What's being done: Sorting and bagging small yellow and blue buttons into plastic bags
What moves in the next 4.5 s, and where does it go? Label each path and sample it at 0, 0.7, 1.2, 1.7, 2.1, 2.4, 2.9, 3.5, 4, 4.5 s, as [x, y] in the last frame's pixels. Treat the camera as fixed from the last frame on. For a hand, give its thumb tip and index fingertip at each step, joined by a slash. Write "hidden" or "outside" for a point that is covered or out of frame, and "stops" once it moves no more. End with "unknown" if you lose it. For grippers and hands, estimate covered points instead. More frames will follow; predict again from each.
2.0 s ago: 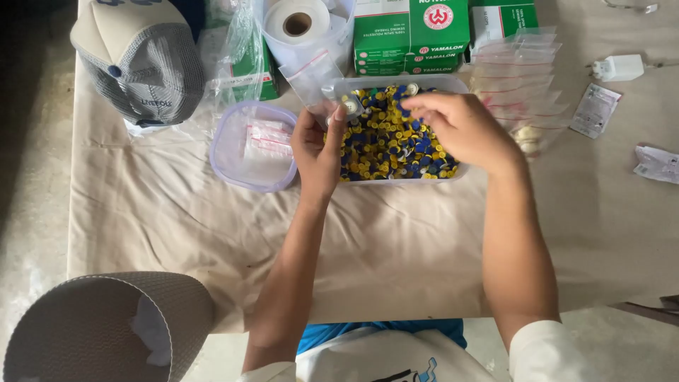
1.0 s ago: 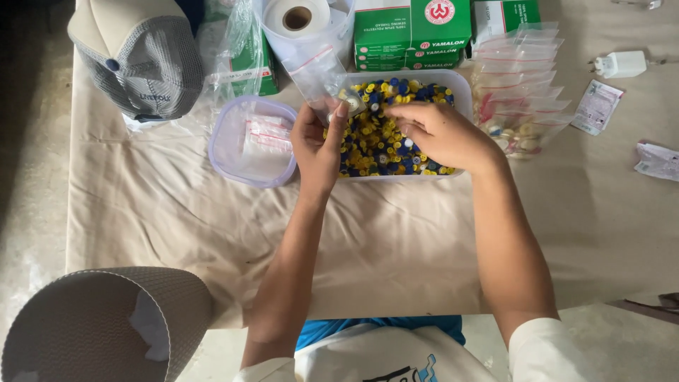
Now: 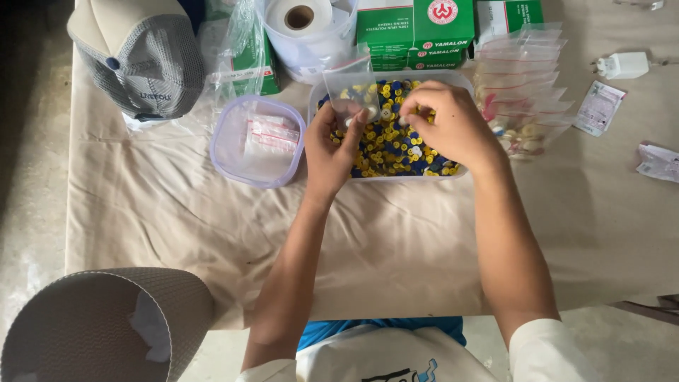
small clear zip bag of white buttons: [352, 93] [369, 98] [380, 122] [386, 123] [385, 108] [349, 94] [335, 95] [341, 101] stops
cream button: [404, 120] [421, 75] [413, 105] [418, 107] hidden hidden hidden hidden hidden hidden
left hand: [360, 108]/[359, 115] [374, 120]/[348, 139] [383, 129]/[383, 123] [385, 131]/[385, 124] [381, 127]/[355, 142] [360, 111]/[356, 111] [356, 109]/[348, 107] [361, 110]/[353, 109] stops
right hand: [410, 114]/[402, 114] [429, 77]/[423, 75] [431, 97]/[422, 109] [429, 92]/[421, 96] [430, 88]/[418, 81] [421, 141]/[424, 124] [396, 144]/[382, 135] [407, 104]/[396, 103] [431, 105]/[415, 99] [432, 144]/[430, 135]

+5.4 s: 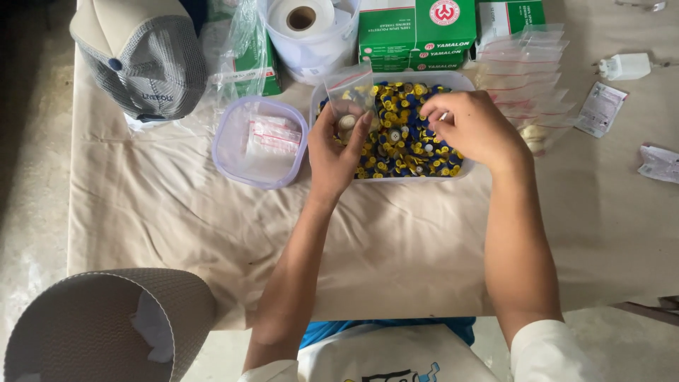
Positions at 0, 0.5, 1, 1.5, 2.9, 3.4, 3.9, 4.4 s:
small clear zip bag of white buttons: [351, 100] [353, 102] [370, 114] [382, 127] [345, 108] [371, 121] [379, 133] [378, 132]
small white button: hidden hidden hidden hidden [427, 115] [416, 99] [394, 104] [386, 114]
left hand: [368, 111]/[363, 112] [369, 111]/[365, 116] [377, 121]/[373, 124] [391, 137]/[384, 135] [363, 110]/[357, 101] [388, 130]/[384, 116] [394, 140]/[387, 124] [398, 137]/[386, 131]
right hand: [439, 122]/[423, 114] [423, 121]/[418, 119] [417, 97]/[410, 94] [408, 98]/[402, 102] [429, 100]/[409, 96] [417, 92]/[418, 80] [401, 97]/[393, 98] [391, 104]/[384, 109]

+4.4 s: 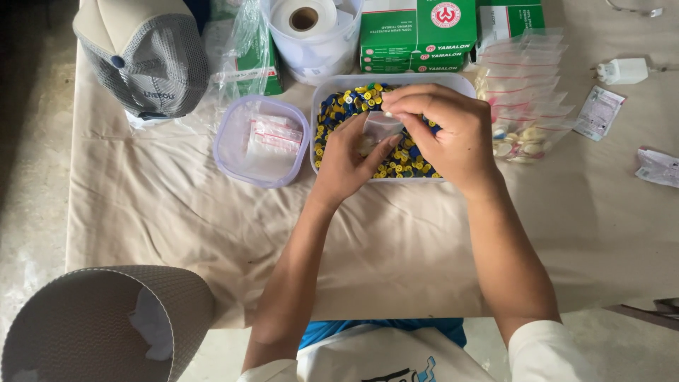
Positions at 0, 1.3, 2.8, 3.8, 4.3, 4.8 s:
small clear zip bag of white buttons: [380, 132] [342, 112] [327, 105] [319, 110] stops
left hand: [399, 137]/[387, 131] [342, 97]/[350, 134] [314, 107]/[301, 71] [298, 118]/[303, 73] [302, 110]/[310, 71] [303, 111]/[310, 72]
right hand: [394, 104]/[386, 109] [417, 115]/[398, 103] [426, 114]/[409, 110] [403, 147]/[390, 147] [427, 101]/[408, 93] [399, 130]/[395, 133]

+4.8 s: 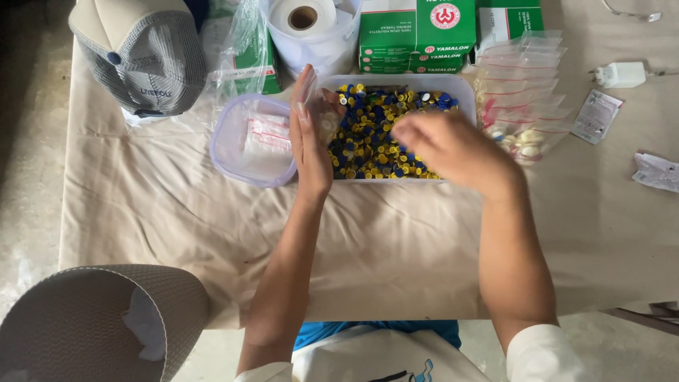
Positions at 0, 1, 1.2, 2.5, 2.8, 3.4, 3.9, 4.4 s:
small clear zip bag of white buttons: [321, 110] [319, 109] [320, 111] [323, 108] [329, 106] [332, 104] [378, 125] [384, 212]
rectangular plastic tub of yellow and blue buttons: [394, 128] [394, 128] [394, 128] [394, 128] [394, 128] [394, 128] [392, 130] [384, 188]
left hand: [301, 109]/[308, 70] [298, 109]/[308, 70] [297, 108]/[308, 70] [305, 109]/[311, 69] [323, 108]/[330, 75] [334, 109]/[330, 76] [384, 133]/[395, 111] [398, 232]/[403, 193]
right hand: [397, 130]/[393, 133] [353, 172]/[353, 180] [355, 157]/[358, 137] [390, 130]/[383, 123] [448, 112]/[438, 91] [425, 98]/[417, 77] [471, 99]/[446, 71] [457, 155]/[436, 134]

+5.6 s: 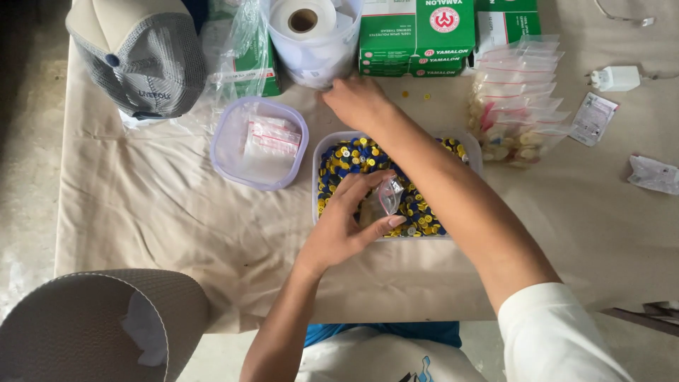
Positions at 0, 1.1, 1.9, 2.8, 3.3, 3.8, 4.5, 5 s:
small clear zip bag of white buttons: [384, 199] [380, 200] [394, 215] stops
left hand: [399, 221]/[393, 174] [398, 220]/[392, 175] [378, 154]/[381, 144] [337, 90]/[342, 89] [288, 117]/[284, 100] [300, 98]/[302, 96] [317, 93]/[322, 93] [386, 171]/[358, 156]
right hand: [339, 97]/[332, 101] [352, 87]/[357, 91] [398, 128]/[385, 135] [392, 109]/[388, 105] [419, 99]/[414, 98] [407, 104]/[413, 111] [443, 95]/[434, 96] [405, 123]/[403, 121]

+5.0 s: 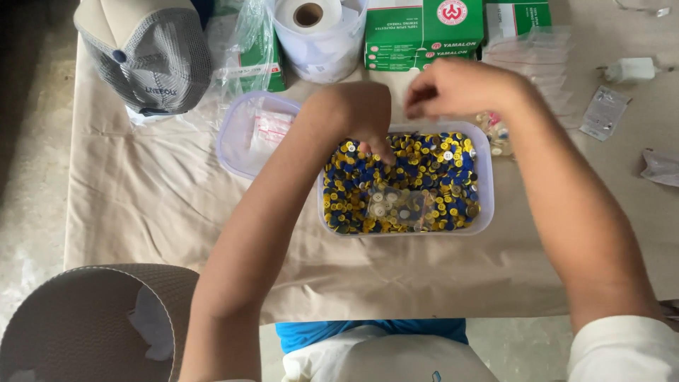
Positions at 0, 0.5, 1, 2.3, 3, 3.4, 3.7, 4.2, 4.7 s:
small clear zip bag of white buttons: [397, 207] [397, 207] [397, 207] [397, 207] [368, 126] [332, 120] [336, 116] stops
rectangular plastic tub of yellow and blue buttons: [405, 179] [405, 179] [405, 179] [402, 155] stops
left hand: [390, 167]/[362, 152] [373, 145]/[354, 140] [379, 160]/[367, 153] [352, 191]/[323, 168] [369, 124]/[381, 104] [322, 111]/[343, 78] [337, 120]/[342, 84] stops
right hand: [410, 117]/[408, 116] [381, 119]/[390, 127] [399, 106]/[398, 100] [474, 121]/[491, 126] [430, 101]/[421, 102] [376, 182]/[364, 166] [411, 147]/[391, 135] [422, 128]/[408, 115] [414, 139]/[406, 140]

